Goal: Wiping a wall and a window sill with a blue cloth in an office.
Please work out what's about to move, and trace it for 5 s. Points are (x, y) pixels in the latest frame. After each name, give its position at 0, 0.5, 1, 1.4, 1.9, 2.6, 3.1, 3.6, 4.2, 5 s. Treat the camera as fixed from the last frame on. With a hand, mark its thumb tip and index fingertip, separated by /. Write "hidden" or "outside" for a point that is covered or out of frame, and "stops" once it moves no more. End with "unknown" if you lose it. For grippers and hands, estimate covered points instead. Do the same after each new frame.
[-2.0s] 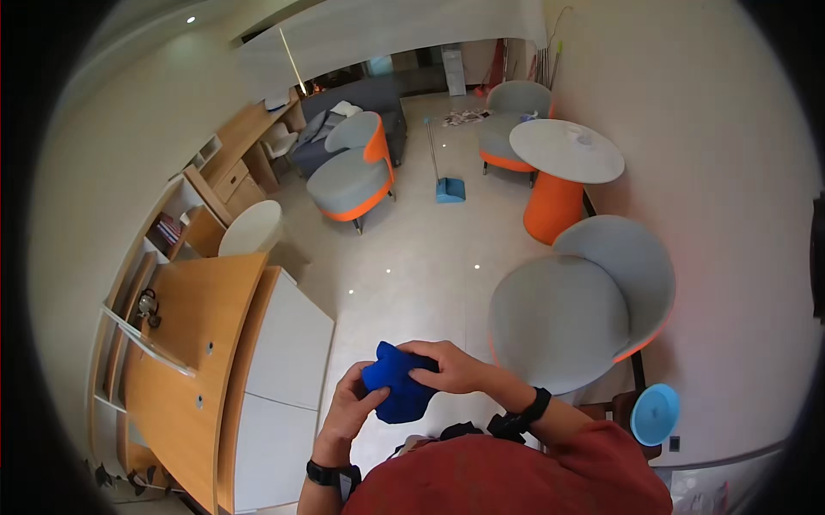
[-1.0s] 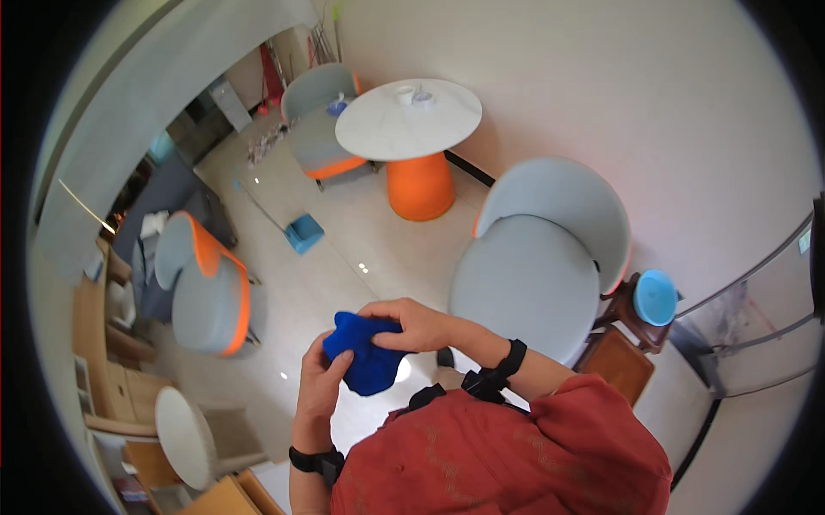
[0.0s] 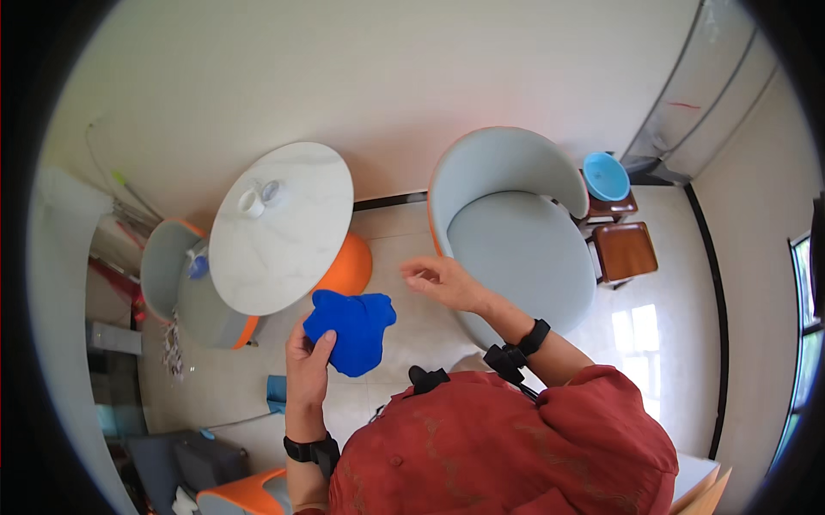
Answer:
blue cloth: (351, 330) (387, 262) (401, 227) (386, 213) (361, 210) (417, 215) (503, 262) (536, 266) (541, 192) (517, 21)
grey and orange armchair: (513, 238) (513, 238) (512, 235) (514, 239) (513, 240) (530, 302) (586, 247) stops
left hand: (332, 329)/(329, 309) (374, 253)/(377, 239) (384, 213)/(389, 204) (373, 201)/(382, 193) (348, 199)/(356, 192) (406, 199)/(414, 194) (505, 255)/(515, 252) (536, 259)/(562, 246) (508, 16)/outside (500, 17)/outside
right hand: (410, 285)/(400, 270) (456, 261)/(458, 254) (421, 249)/(436, 242) (428, 254)/(440, 249) (438, 259)/(438, 256) (488, 396)/(485, 381) (507, 395)/(519, 379) (535, 272)/(547, 266) (557, 189)/(556, 194) (491, 39)/(504, 15)

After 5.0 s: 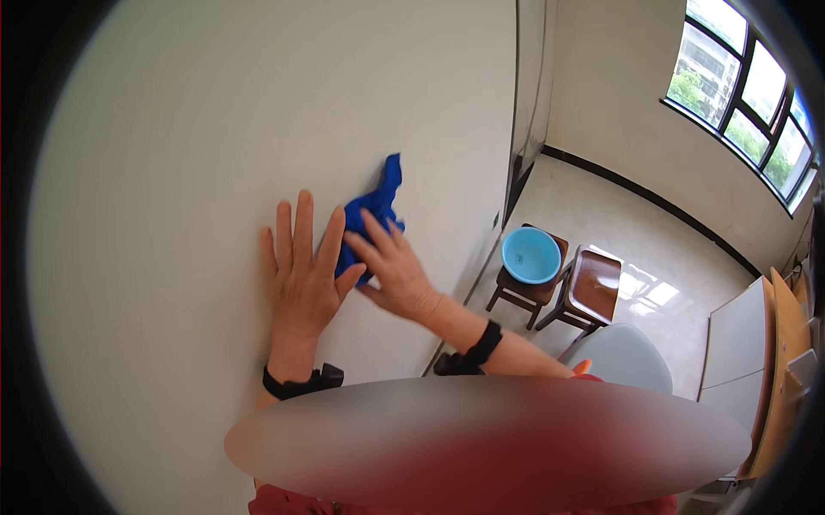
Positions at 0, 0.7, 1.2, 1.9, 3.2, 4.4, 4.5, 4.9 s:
blue cloth: (370, 221) (465, 183) (396, 240) (347, 196) (424, 271) (449, 290) (473, 257) (447, 319)
left hand: (363, 260)/(335, 208) (389, 251)/(366, 212) (402, 259)/(379, 210) (339, 335)/(311, 293) (424, 296)/(425, 268) (445, 283)/(438, 268) stops
right hand: (358, 282)/(348, 233) (456, 174)/(463, 172) (378, 273)/(396, 226) (331, 230)/(345, 193) (405, 281)/(412, 273) (462, 271)/(452, 282) (480, 243)/(471, 251) (457, 304)/(446, 319)

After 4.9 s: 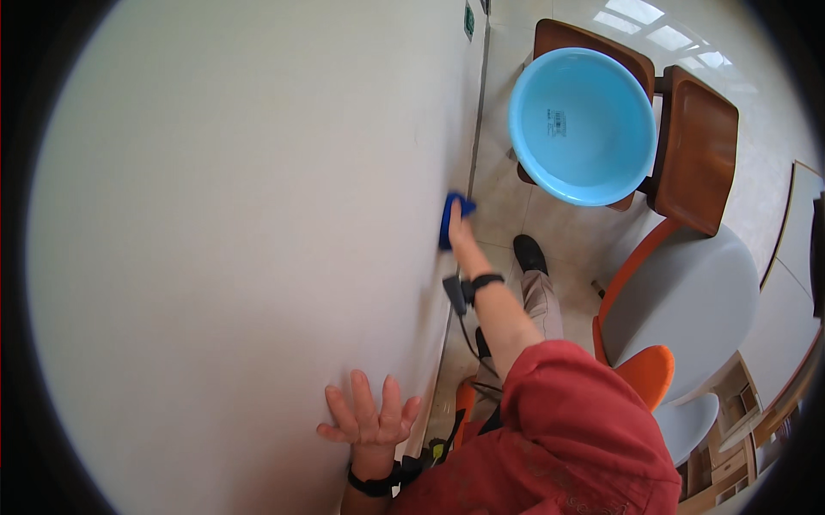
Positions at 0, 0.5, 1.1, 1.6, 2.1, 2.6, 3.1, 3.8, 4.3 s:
blue cloth: (452, 219) (431, 273) (368, 211) (386, 324) (357, 421) outside outside outside (286, 490)
left hand: (412, 398)/(383, 374) (408, 392)/(378, 367) (417, 385)/(391, 377) (413, 393)/(391, 374) (392, 445)/(362, 443) outside outside (290, 503)/outside (299, 483)/(300, 471)
right hand: (457, 197)/(450, 208) (431, 248)/(426, 248) (355, 251)/(371, 171) (364, 334)/(358, 312) (363, 431)/(349, 411) outside outside outside (296, 506)/(291, 509)

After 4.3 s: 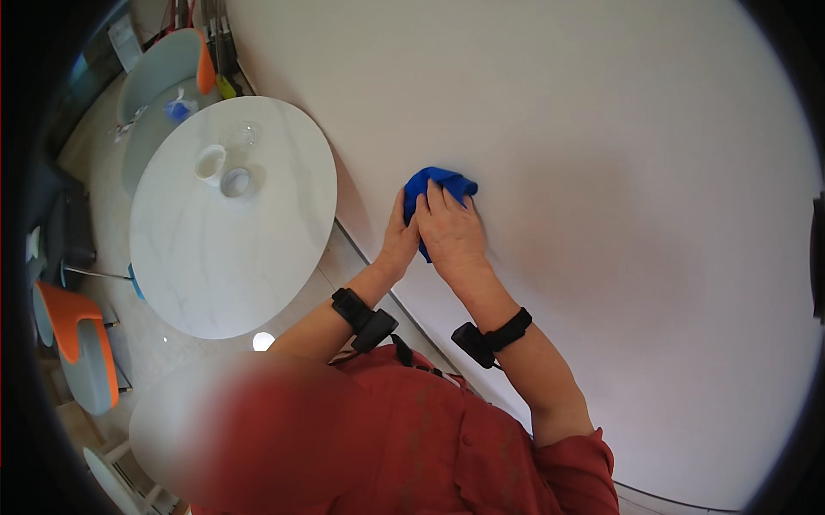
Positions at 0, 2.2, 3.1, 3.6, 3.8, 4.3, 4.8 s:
blue cloth: (436, 203) (634, 360) (682, 333) (713, 259) (697, 236) (631, 185) (576, 194)
left hand: (419, 210)/(408, 193) (608, 375)/(645, 382) (640, 315)/(684, 318) (651, 246)/(696, 218) (633, 227)/(666, 184) (594, 197)/(589, 152) (549, 200)/(529, 167)
right hand: (432, 223)/(428, 196) (599, 380)/(641, 397) (661, 341)/(707, 346) (701, 274)/(736, 254) (694, 247)/(720, 222) (633, 187)/(642, 161) (584, 202)/(587, 179)

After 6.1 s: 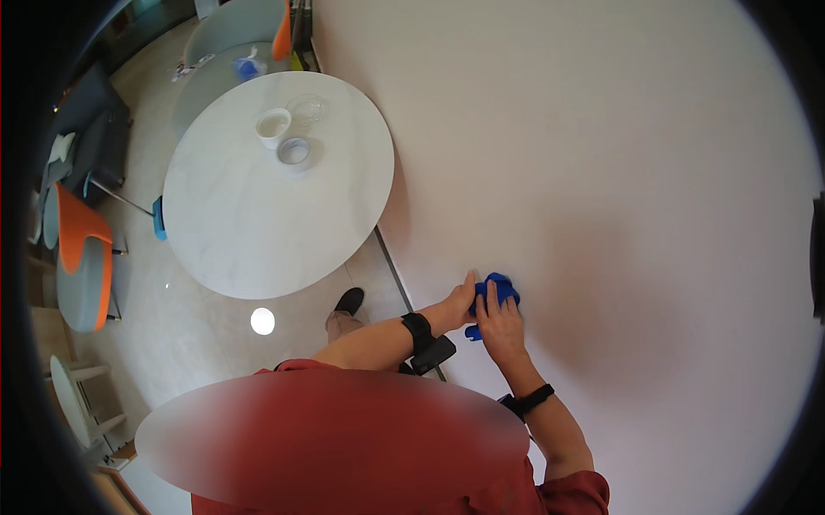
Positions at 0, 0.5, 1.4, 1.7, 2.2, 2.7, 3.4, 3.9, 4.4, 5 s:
blue cloth: (494, 297) (495, 268) (496, 408) (458, 308) (470, 355) (480, 393) (453, 188) (640, 47) (762, 311) (771, 315)
left hand: (473, 268)/(494, 287) (471, 257)/(482, 281) (422, 302)/(425, 265) (423, 306)/(425, 269) (439, 323)/(438, 275) (435, 316)/(432, 268) (409, 278)/(403, 242) (586, 112)/(559, 32) (711, 389)/(773, 318) (756, 333)/(792, 325)
right hand: (484, 314)/(484, 293) (478, 297)/(480, 270) (486, 424)/(489, 418) (447, 332)/(450, 321) (415, 330)/(414, 323) (469, 413)/(473, 408) (438, 222)/(443, 206) (584, 85)/(595, 56) (728, 382)/(772, 333) (746, 413)/(787, 338)

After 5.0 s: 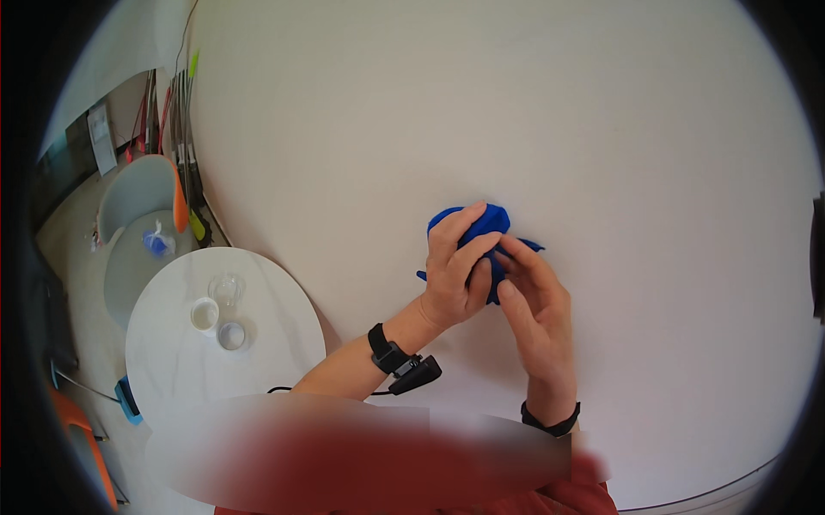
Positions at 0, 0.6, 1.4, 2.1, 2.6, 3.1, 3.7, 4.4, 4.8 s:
blue cloth: (477, 245) (537, 253) (561, 180) (392, 108) (363, 212) (511, 263) (368, 230) (504, 293) (437, 240)
left hand: (490, 256)/(500, 236) (575, 290)/(580, 261) (601, 211)/(604, 197) (391, 89)/(369, 58) (354, 188)/(322, 176) (536, 290)/(561, 262) (370, 220)/(344, 200) (527, 315)/(546, 294) (455, 243)/(453, 212)
right hand: (501, 290)/(509, 242) (615, 315)/(626, 288) (585, 326)/(585, 306) (584, 337)/(582, 313) (589, 333)/(588, 308) (608, 320)/(603, 304) (616, 322)/(611, 305) (610, 319)/(607, 304) (607, 312)/(603, 299)

